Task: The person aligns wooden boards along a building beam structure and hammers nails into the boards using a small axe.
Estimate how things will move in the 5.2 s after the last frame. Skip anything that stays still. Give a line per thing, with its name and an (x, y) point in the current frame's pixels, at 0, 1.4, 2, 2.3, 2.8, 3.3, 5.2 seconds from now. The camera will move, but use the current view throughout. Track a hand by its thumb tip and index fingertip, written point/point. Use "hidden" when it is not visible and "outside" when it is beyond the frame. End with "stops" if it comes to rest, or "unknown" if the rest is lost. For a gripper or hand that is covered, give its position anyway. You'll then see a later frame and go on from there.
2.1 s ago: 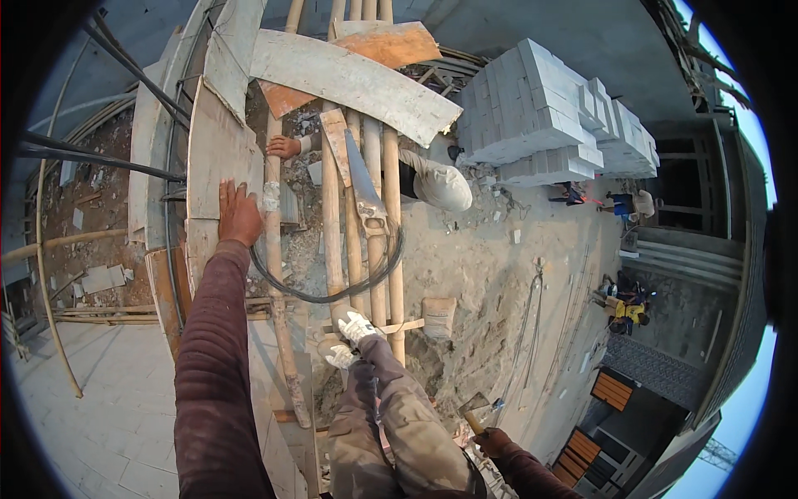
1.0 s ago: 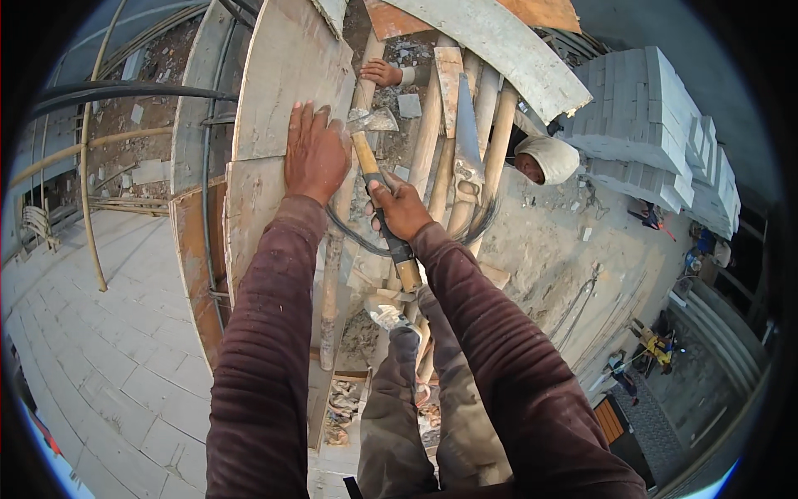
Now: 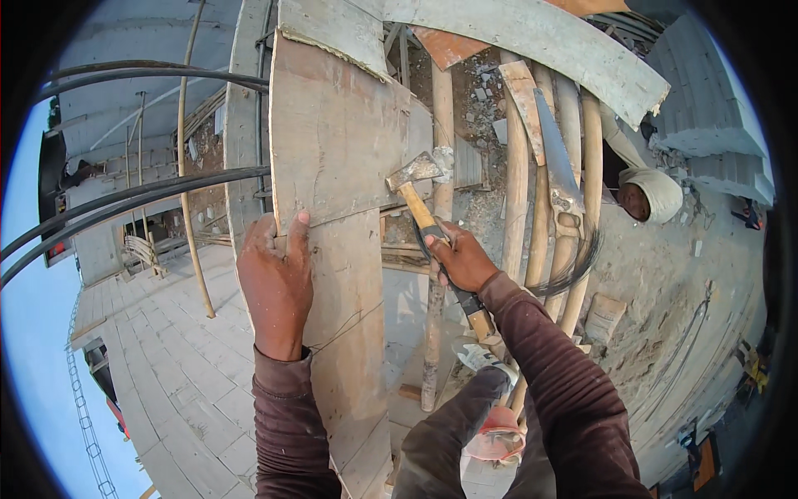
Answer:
small axe with wooden handle: (433, 235) (424, 221) (422, 219) (430, 217) (437, 212) (450, 223) (427, 208)
short plywood board: (343, 137) (343, 146) (357, 148) (342, 146) (342, 149) (345, 145) (339, 147)
left hand: (302, 216)/(286, 226) (218, 199)/(242, 212) (291, 201)/(273, 213) (289, 197)/(257, 222) (290, 198)/(260, 224) (288, 199)/(257, 222) (266, 184)/(253, 220)
right hand: (427, 239)/(425, 228) (427, 238)/(419, 224) (427, 236)/(420, 216) (433, 233)/(424, 218) (443, 228)/(434, 207) (445, 205)/(439, 214) (429, 224)/(427, 200)

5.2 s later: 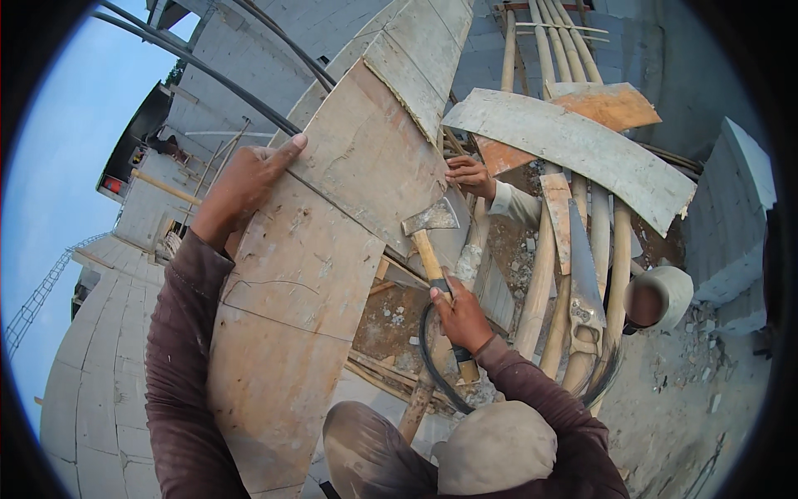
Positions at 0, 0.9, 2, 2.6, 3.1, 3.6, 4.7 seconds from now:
small axe with wooden handle: (436, 277) (441, 271) (484, 255) (507, 234) (505, 228) (469, 267) (447, 272)
left hand: (302, 147)/(276, 181) (310, 176)/(276, 192) outside outside outside outside (340, 475)/(337, 473)
right hand: (433, 292)/(439, 273) (436, 291)/(449, 268) (466, 236)/(473, 249) (480, 217)/(489, 227) (480, 213)/(488, 221) (457, 256)/(464, 267) (433, 274)/(441, 275)

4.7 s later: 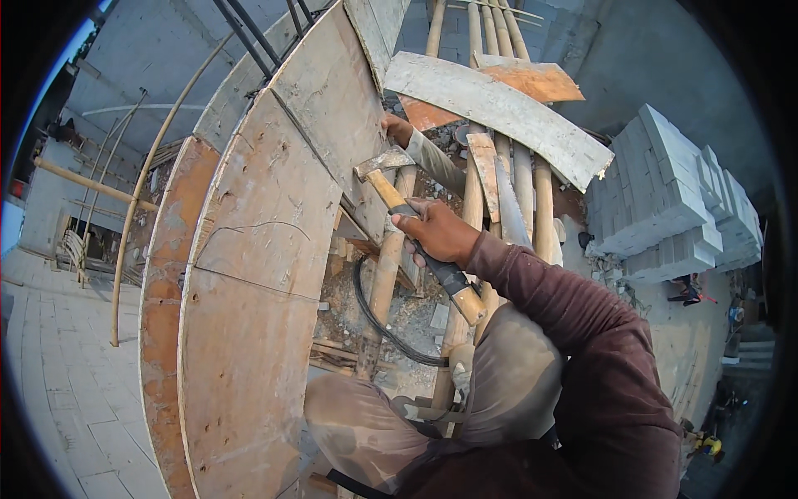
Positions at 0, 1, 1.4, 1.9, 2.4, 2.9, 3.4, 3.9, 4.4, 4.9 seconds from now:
small axe with wooden handle: (405, 218) (404, 218) (403, 218) (402, 221) (401, 227) (415, 225) (411, 232) (392, 231) (394, 222) (399, 228)
small metal nail: hidden (365, 386) (364, 198) (354, 191) (346, 184) stops
left hand: (309, 458)/(305, 457) (343, 391)/(347, 378) (351, 189)/(357, 185) (340, 179)/(345, 177) (341, 177)/(347, 176) (340, 180)/(346, 177) stops
right hand: (393, 221)/(396, 222) (391, 218)/(391, 222) (398, 230)/(392, 216) (402, 235)/(405, 207) (404, 249)/(408, 212) (411, 246)/(420, 208) (411, 248)/(401, 240) (396, 212)/(374, 220) (399, 208)/(376, 216) (404, 217)/(383, 226)

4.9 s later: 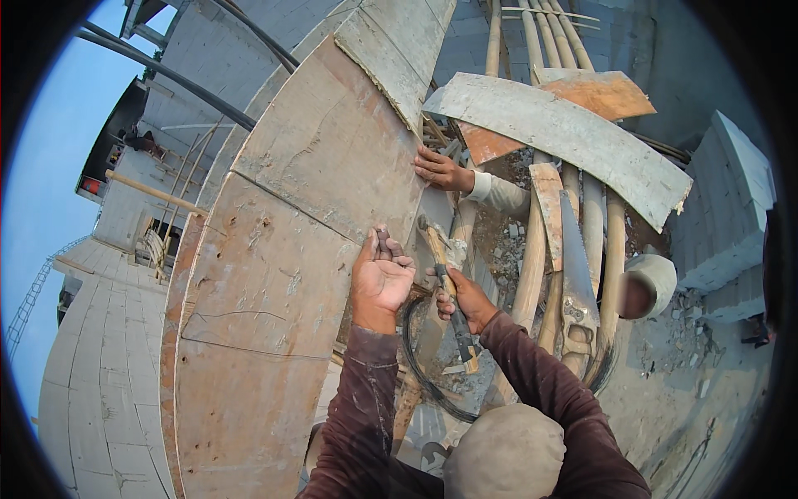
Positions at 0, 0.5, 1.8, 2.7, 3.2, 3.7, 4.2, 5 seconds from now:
small axe with wooden handle: (445, 277) (448, 278) (459, 282) (442, 276) (455, 288) (437, 302) (418, 302) (452, 300)
left hand: (369, 231)/(374, 228) (367, 231)/(374, 228) (369, 230)/(375, 228) (365, 232)/(373, 229) (350, 269)/(352, 246) (262, 174)/(229, 203) (243, 160)/(222, 199) (242, 160)/(230, 195)
right hand: (450, 265)/(428, 274) (440, 300)/(451, 273) (453, 302)/(464, 275) (437, 301)/(446, 270) (446, 312)/(454, 293) (429, 323)/(438, 302) (413, 323)/(421, 303) (431, 314)/(440, 286)

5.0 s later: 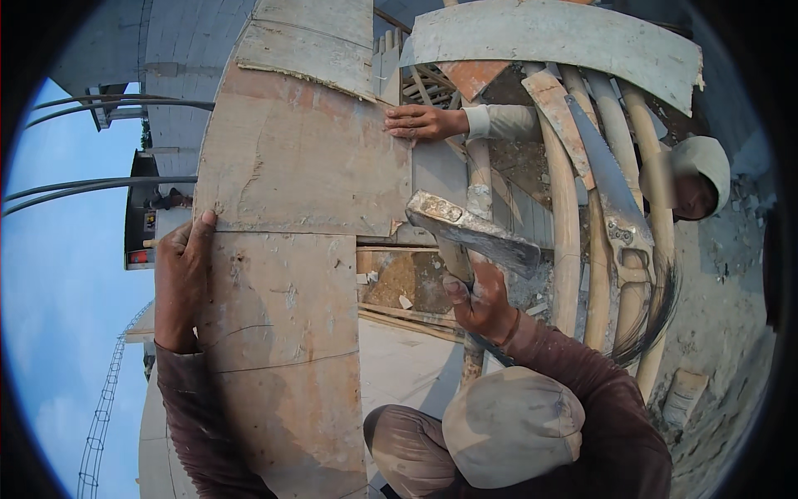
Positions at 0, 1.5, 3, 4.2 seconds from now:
small axe with wooden handle: (461, 262) (446, 236) (441, 260) (505, 225)
left hand: (207, 213)/(216, 241) (213, 211)/(220, 237) (217, 207)/(220, 238) outside
right hand: (442, 283)/(445, 251) (439, 259)/(447, 236) (441, 283)/(450, 273) (523, 263)/(540, 234)

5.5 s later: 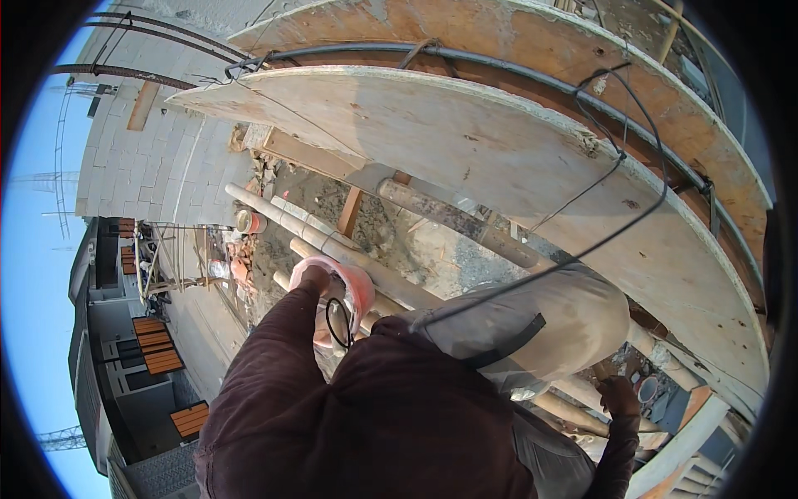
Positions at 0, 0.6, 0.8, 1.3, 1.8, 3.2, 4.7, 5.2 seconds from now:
small axe with wooden handle: (607, 377) (591, 367) (591, 364) (590, 365) (601, 348) hidden (606, 372) (615, 372)
bunch of metal nails: hidden hidden hidden hidden hidden (577, 401) (564, 383) (569, 383)
left hand: (325, 276)/(323, 275) (483, 209)/(487, 208) (546, 275)/(551, 274) (563, 308)/(567, 306) (567, 301)/(569, 296) (577, 421)/(583, 408) (558, 400)/(566, 385) (566, 402)/(568, 388)
right hand: (598, 385)/(600, 392) (583, 383)/(587, 387) (584, 378)/(587, 383) (582, 376)/(584, 382) (593, 362)/(595, 365) (606, 396)/(605, 404) (595, 380)/(598, 382) (606, 383)/(608, 385)

